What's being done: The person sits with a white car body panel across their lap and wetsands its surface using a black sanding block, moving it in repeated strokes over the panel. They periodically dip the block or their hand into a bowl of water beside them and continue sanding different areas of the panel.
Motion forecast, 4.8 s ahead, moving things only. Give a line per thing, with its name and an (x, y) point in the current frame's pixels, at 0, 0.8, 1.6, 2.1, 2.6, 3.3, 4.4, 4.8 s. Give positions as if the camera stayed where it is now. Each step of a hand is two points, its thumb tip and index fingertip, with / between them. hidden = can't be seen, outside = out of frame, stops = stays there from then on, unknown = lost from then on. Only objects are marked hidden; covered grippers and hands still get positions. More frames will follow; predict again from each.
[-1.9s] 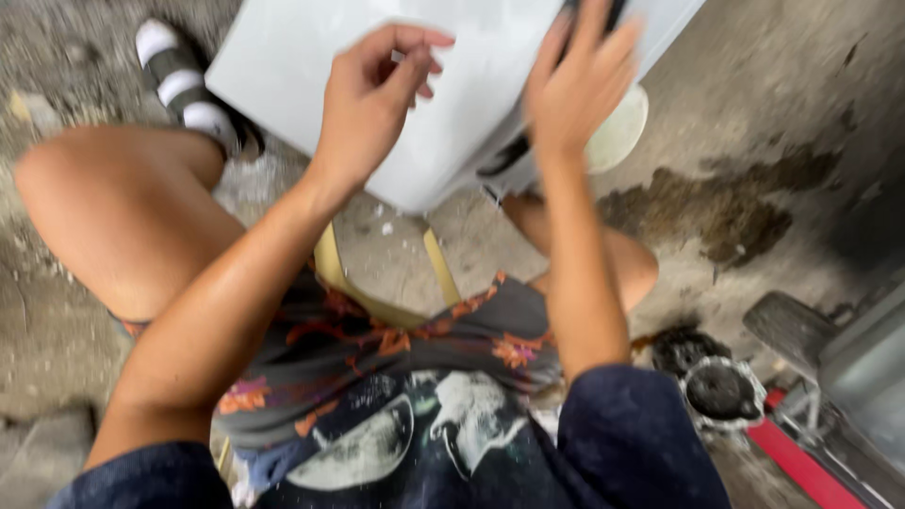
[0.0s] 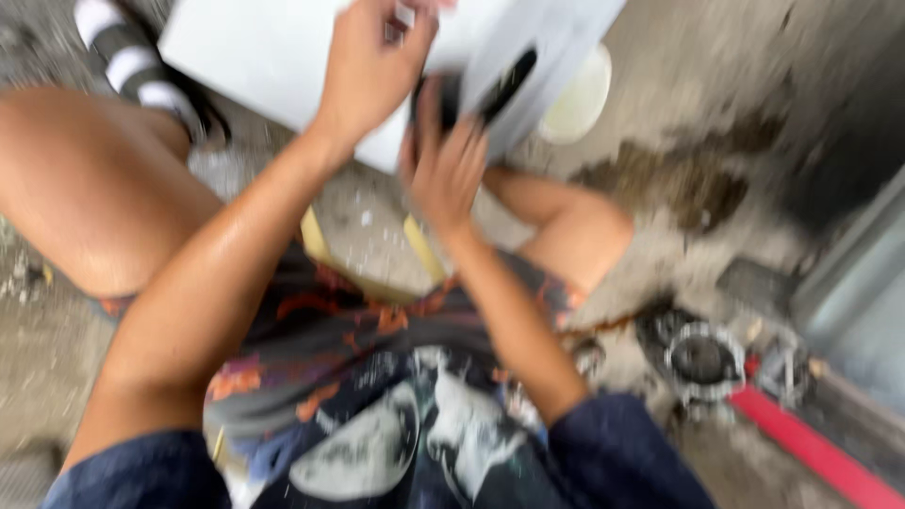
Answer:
black sanding block wrapped in sandpaper: (436, 107) outside outside hidden hidden outside outside (400, 47)
left hand: (429, 12)/(433, 10) (417, 19)/(431, 6) outside outside (393, 3)/outside outside outside outside
right hand: (420, 108)/(439, 70) outside outside outside unknown

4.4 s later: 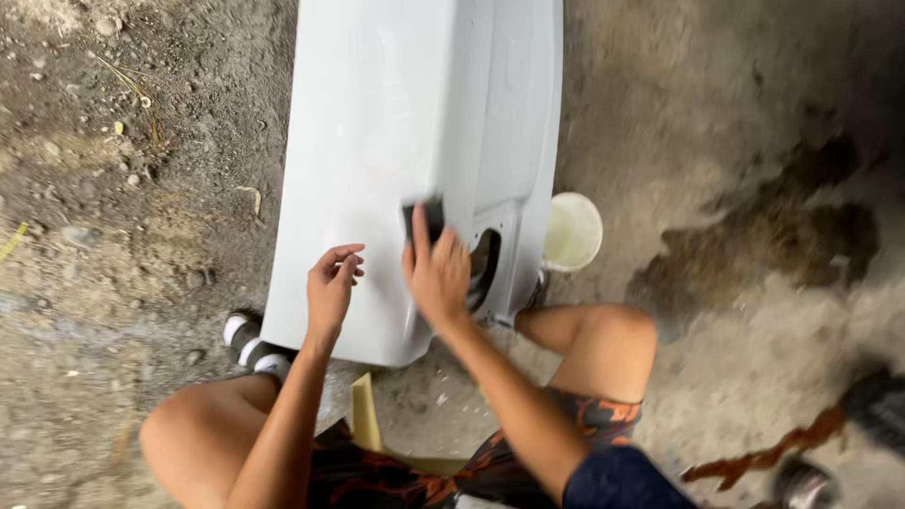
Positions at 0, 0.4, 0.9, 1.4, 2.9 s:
black sanding block wrapped in sandpaper: (423, 228) (389, 293) (399, 260) (392, 303) (398, 308)
left hand: (351, 255)/(360, 246) (334, 260)/(343, 250) (349, 351)/(356, 339) (313, 326)/(323, 317) (108, 335)/(136, 306)
right hand: (411, 242)/(422, 203) (377, 314)/(385, 282) (385, 267)/(410, 234) (383, 298)/(407, 263) (380, 305)/(411, 275)

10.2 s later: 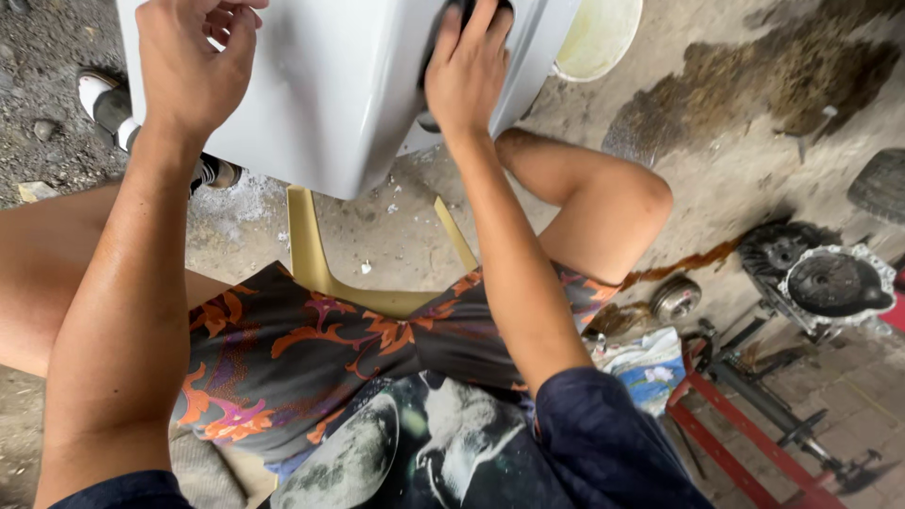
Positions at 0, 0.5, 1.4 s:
black sanding block wrapped in sandpaper: (455, 40) (447, 35) (378, 164)
right hand: (436, 44)/(472, 0) (427, 50)/(466, 6) (378, 148)/(416, 100)

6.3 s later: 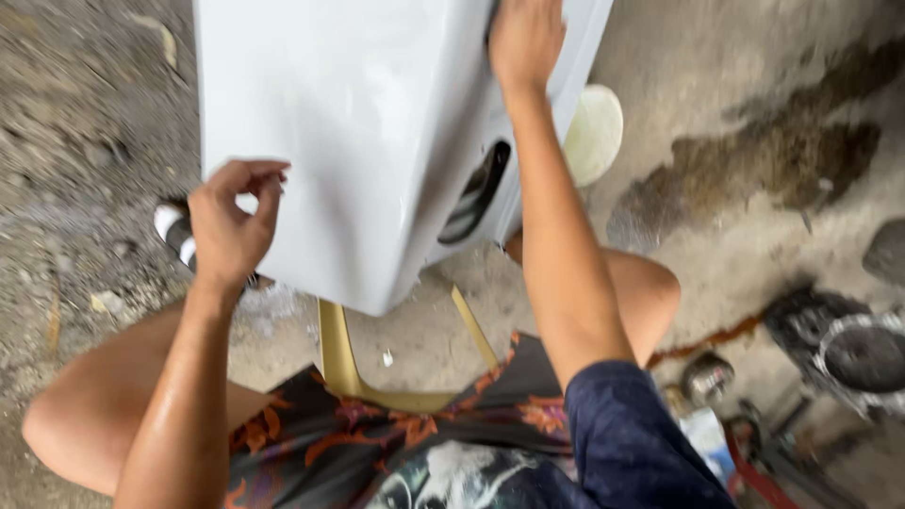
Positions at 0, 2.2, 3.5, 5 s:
black sanding block wrapped in sandpaper: (501, 24) (491, 39) (461, 206) (461, 45)
left hand: (263, 177)/(276, 165) (273, 158)/(286, 149) (417, 217)/(423, 177) (284, 118)/(294, 102)
right hand: (497, 16)/(519, 4) outside (485, 202)/(476, 176) (448, 25)/(465, 26)

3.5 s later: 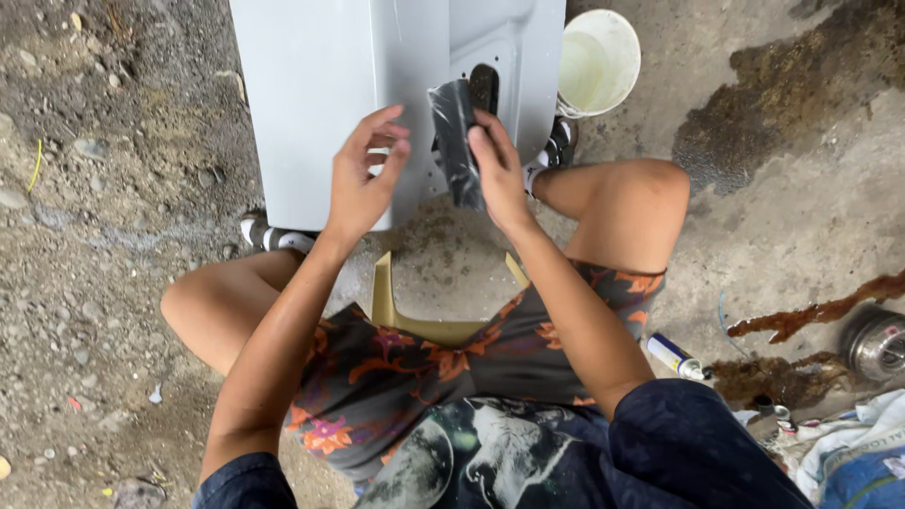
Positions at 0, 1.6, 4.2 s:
black sanding block wrapped in sandpaper: (455, 143) (435, 12) outside
left hand: (405, 148)/(400, 109) (301, 101)/(305, 86) (310, 109)/(313, 88)
right hand: (473, 132)/(465, 114) outside outside

